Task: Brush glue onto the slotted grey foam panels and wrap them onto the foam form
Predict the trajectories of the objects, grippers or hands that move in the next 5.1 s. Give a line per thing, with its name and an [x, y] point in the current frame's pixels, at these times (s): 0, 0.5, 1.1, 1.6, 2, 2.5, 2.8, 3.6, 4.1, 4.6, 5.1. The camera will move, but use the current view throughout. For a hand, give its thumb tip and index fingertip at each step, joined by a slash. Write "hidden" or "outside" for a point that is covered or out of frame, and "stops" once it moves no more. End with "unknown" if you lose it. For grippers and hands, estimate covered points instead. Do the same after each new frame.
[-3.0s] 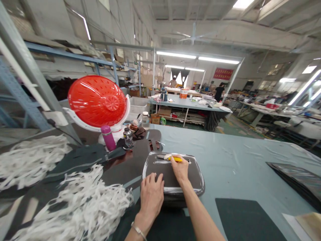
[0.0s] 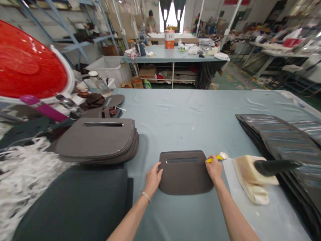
yellow-handled glue brush: [216, 158] [214, 158] [215, 159] [217, 158] [210, 165] [210, 163] [210, 164] [210, 164] [209, 172] [132, 184] [131, 187]
dark green fabric piece: [75, 204] [75, 204] [75, 204] [75, 204] [75, 204] [75, 204] [75, 204] [75, 204] [75, 204] [85, 208] [85, 213]
left hand: [161, 170]/[160, 164] [159, 167]/[159, 160] [160, 167]/[159, 161] [156, 168]/[156, 162] [99, 202]/[90, 194] [156, 178]/[153, 173] [159, 176]/[156, 171] [158, 173]/[155, 168] [111, 201]/[102, 196] [65, 212]/[47, 211] [39, 224]/[33, 221]
right hand: [208, 160]/[209, 159] [207, 161]/[208, 160] [207, 161]/[208, 160] [210, 164]/[209, 159] [199, 169]/[201, 166] [199, 168]/[201, 166] [199, 168]/[201, 166] [199, 168]/[201, 166] [197, 174]/[197, 173] [115, 200]/[122, 192] [114, 204]/[122, 198]

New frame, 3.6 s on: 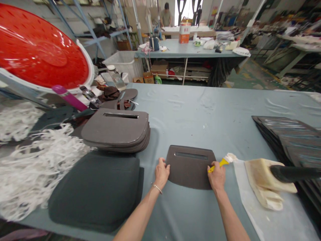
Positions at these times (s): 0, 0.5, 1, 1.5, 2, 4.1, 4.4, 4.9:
yellow-handled glue brush: [222, 163] [221, 171] [145, 171] [145, 174] [196, 169] hidden [98, 104] [124, 138]
slotted grey foam panel: [190, 167] [190, 167] [193, 152] stops
dark green fabric piece: [95, 189] [95, 189] [105, 187] [106, 190] [157, 180] hidden [190, 180] [190, 180]
left hand: [168, 166]/[166, 161] [129, 184]/[121, 178] [92, 186]/[78, 183] [72, 192]/[68, 189] [137, 179]/[128, 167] [82, 150]/[82, 140] [78, 149]/[81, 139] [78, 149]/[83, 141]
right hand: [209, 166]/[212, 165] [207, 171]/[208, 170] [131, 183]/[137, 178] [130, 187]/[137, 183] [184, 178]/[185, 174] unknown

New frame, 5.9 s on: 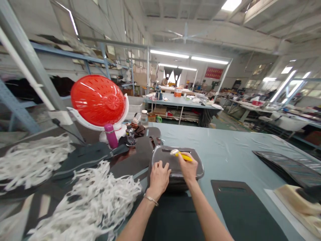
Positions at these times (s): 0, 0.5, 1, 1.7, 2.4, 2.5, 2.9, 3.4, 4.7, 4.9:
yellow-handled glue brush: [182, 156] [183, 149] [208, 156] [212, 160] [266, 200] [279, 210] [294, 217] [283, 209] stops
slotted grey foam panel: [176, 163] [176, 163] [176, 163] [182, 160] [217, 202] [229, 212] [253, 230] [247, 223] [251, 223] [253, 223]
left hand: [170, 170]/[169, 165] [169, 169]/[168, 163] [171, 166]/[169, 164] [193, 154]/[193, 155] [219, 187]/[218, 182] [230, 199]/[226, 194] [246, 219]/[238, 221] [234, 214]/[229, 212] [235, 215]/[229, 207] [234, 215]/[229, 207]
right hand: [181, 155]/[180, 154] [182, 148]/[181, 148] [207, 154]/[205, 154] [206, 157]/[204, 159] [257, 194]/[260, 197] [267, 206]/[272, 209] [285, 218]/[286, 217] [275, 210]/[275, 209] stops

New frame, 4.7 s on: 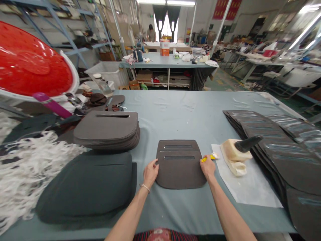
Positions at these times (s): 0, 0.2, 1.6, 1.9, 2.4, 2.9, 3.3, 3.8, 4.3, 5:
yellow-handled glue brush: [209, 158] [210, 158] [202, 139] [197, 123] [202, 127] [154, 156] [133, 165] [157, 156] [201, 133] [205, 136]
slotted grey foam panel: [178, 145] [178, 145] [176, 134] [175, 120] stops
slotted grey foam panel: [180, 169] [181, 169] [179, 155] [177, 138] [177, 137] [176, 128] stops
dark green fabric piece: [86, 186] [86, 186] [86, 186] [86, 186] [86, 186] [86, 186] [109, 184] [131, 176] [177, 147] [177, 146]
left hand: [158, 165]/[158, 160] [158, 165]/[158, 160] [160, 143]/[157, 138] [161, 127]/[158, 123] [156, 131]/[154, 129] [114, 180]/[108, 171] [74, 181]/[56, 184] [103, 168]/[97, 165] [160, 141]/[158, 136] [161, 140]/[159, 141]
right hand: [203, 160]/[204, 159] [202, 159]/[204, 159] [195, 142]/[195, 142] [191, 126]/[192, 126] [195, 129]/[197, 130] [145, 162]/[149, 161] [121, 173]/[129, 169] [147, 165]/[151, 161] [192, 138]/[194, 136] [197, 138]/[199, 137]

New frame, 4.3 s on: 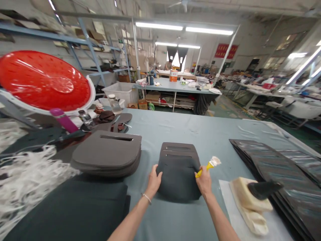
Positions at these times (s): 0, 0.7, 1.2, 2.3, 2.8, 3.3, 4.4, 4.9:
yellow-handled glue brush: [208, 167] [212, 171] outside hidden hidden [135, 168] [129, 137] [41, 166]
left hand: [161, 172]/[159, 166] [162, 171]/[160, 171] [155, 206]/[151, 216] [146, 239]/outside [142, 231]/outside [85, 168]/[88, 163] [83, 161]/[85, 152] [66, 139]/[79, 142]
right hand: [197, 172]/[199, 170] [203, 173]/[204, 171] outside unknown

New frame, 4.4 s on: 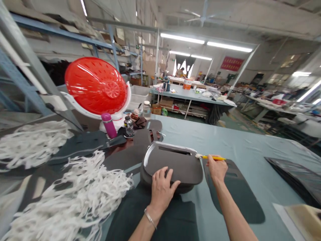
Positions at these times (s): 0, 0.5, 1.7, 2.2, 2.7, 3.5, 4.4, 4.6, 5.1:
yellow-handled glue brush: [211, 157] [164, 189] [173, 148] [211, 165] [217, 167] [221, 175] [292, 215] [283, 201] [271, 195]
slotted grey foam panel: [174, 163] [174, 163] [174, 163] [171, 162] [170, 162] [197, 171] [239, 213] [234, 202] [229, 200]
left hand: [178, 181]/[174, 171] [162, 157]/[165, 158] [165, 167]/[166, 162] [183, 160]/[184, 160] [202, 160]/[197, 161] [211, 168]/[215, 156] [234, 202]/[228, 207] [231, 195]/[223, 199] [222, 190]/[218, 190]
right hand: [212, 158]/[211, 159] [165, 187]/[163, 185] [174, 147]/[173, 148] [207, 163]/[205, 160] [212, 165]/[209, 161] [217, 172]/[212, 171] [282, 213]/[282, 211] [273, 202]/[272, 200] [263, 196]/[262, 195]

